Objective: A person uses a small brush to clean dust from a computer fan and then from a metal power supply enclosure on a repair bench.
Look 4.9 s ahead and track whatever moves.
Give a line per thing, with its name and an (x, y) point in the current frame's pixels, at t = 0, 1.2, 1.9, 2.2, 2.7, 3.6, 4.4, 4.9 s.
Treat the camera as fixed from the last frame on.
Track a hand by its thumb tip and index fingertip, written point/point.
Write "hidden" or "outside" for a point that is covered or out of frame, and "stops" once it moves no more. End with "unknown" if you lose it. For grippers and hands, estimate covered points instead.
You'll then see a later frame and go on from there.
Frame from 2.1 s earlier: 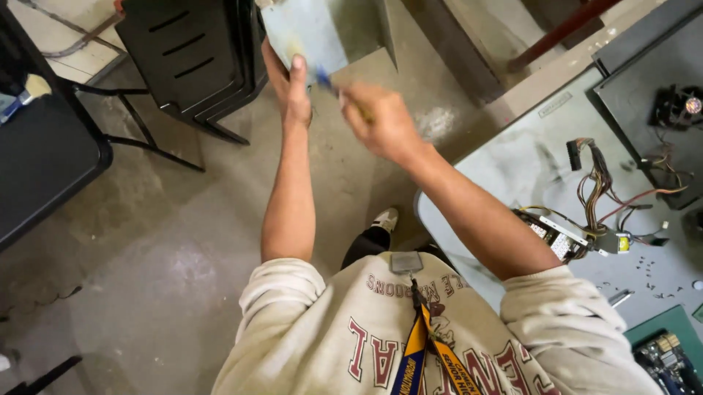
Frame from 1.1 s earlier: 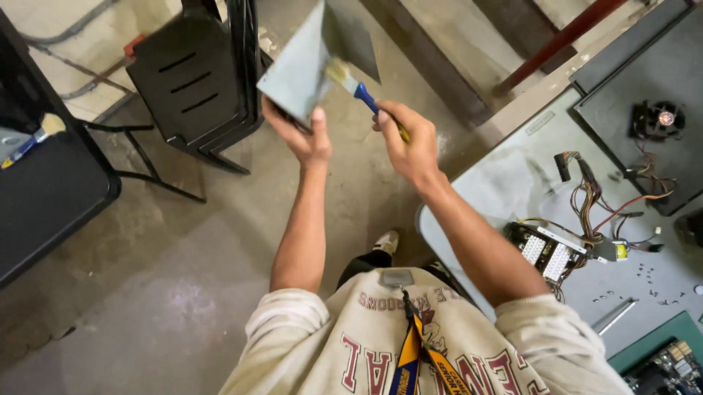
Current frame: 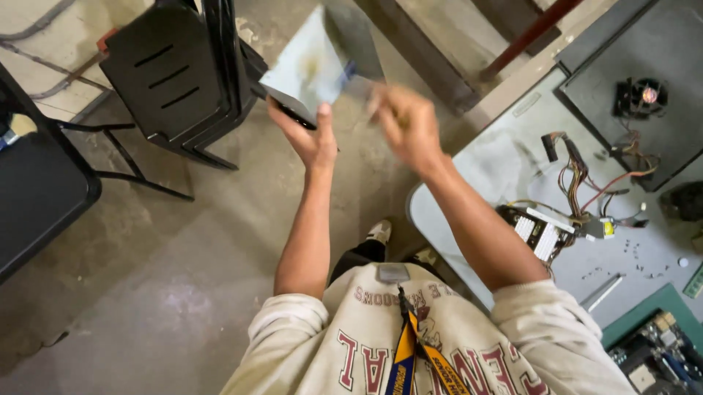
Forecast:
grey metal power supply cover: (315, 66) (310, 77) (310, 61) (321, 58) (316, 46) (303, 45) (321, 43) (293, 60)
blue and yellow paintbrush: (351, 75) (358, 63) (365, 63) (366, 91) (365, 73) (401, 116) (376, 72) (338, 134)
left hand: (334, 105)/(275, 88) (337, 111)/(272, 101) (353, 101)/(280, 86) (357, 93)/(280, 81) (358, 92)/(276, 76) (364, 111)/(274, 92) (361, 110)/(268, 89) (260, 82)/(245, 88)
right hand: (374, 107)/(367, 90) (367, 103)/(360, 85) (370, 113)/(368, 95) (372, 112)/(370, 99) (380, 101)/(376, 85) (412, 137)/(409, 122) (385, 96)/(382, 80) (356, 131)/(354, 128)

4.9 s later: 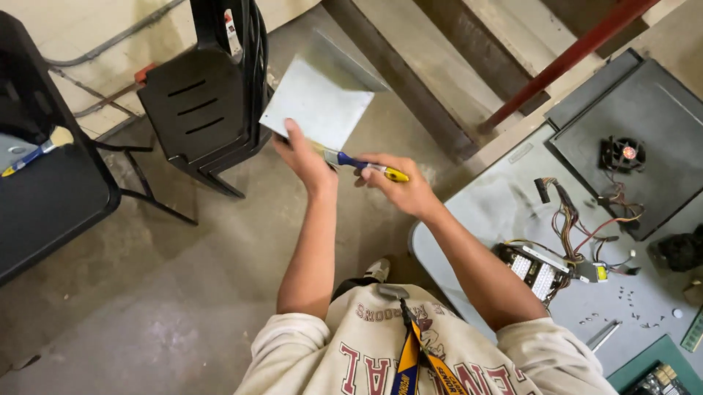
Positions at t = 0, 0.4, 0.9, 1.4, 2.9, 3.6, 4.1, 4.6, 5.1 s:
grey metal power supply cover: (321, 97) (341, 115) (353, 125) (347, 132) (378, 151) (397, 155) (378, 153) (399, 163) (402, 163)
blue and yellow paintbrush: (354, 162) (404, 123) (380, 132) (352, 170) (450, 136) (498, 135) (448, 201) (414, 202) (500, 113)
left hand: (292, 112)/(275, 118) (286, 114)/(309, 111) (291, 129)/(329, 123) (287, 137)/(315, 131) (393, 200)/(394, 184) (357, 167)/(358, 175) (338, 158)/(340, 183) (343, 161)/(358, 179) (374, 190)/(367, 197)
right hand: (370, 160)/(368, 158) (403, 141)/(400, 132) (376, 153)/(374, 139) (359, 175)/(354, 172) (416, 142)/(432, 147) (503, 143)/(490, 137) (480, 185)/(480, 193) (434, 169)/(433, 171) (511, 115)/(499, 107)

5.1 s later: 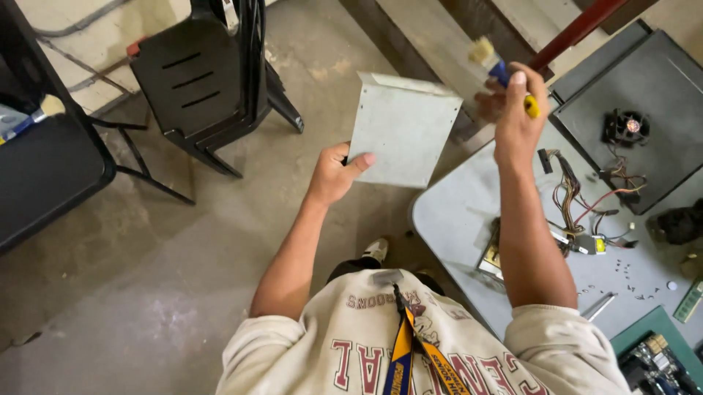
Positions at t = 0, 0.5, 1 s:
grey metal power supply cover: (403, 131) (394, 125) (380, 127)
blue and yellow paintbrush: (505, 77) (453, 108) (433, 157)
left hand: (375, 157)/(367, 166) (392, 153)/(383, 143) (393, 164)/(385, 168)
right hand: (517, 77)/(504, 71) (474, 111)/(460, 99) (477, 138)/(463, 143)

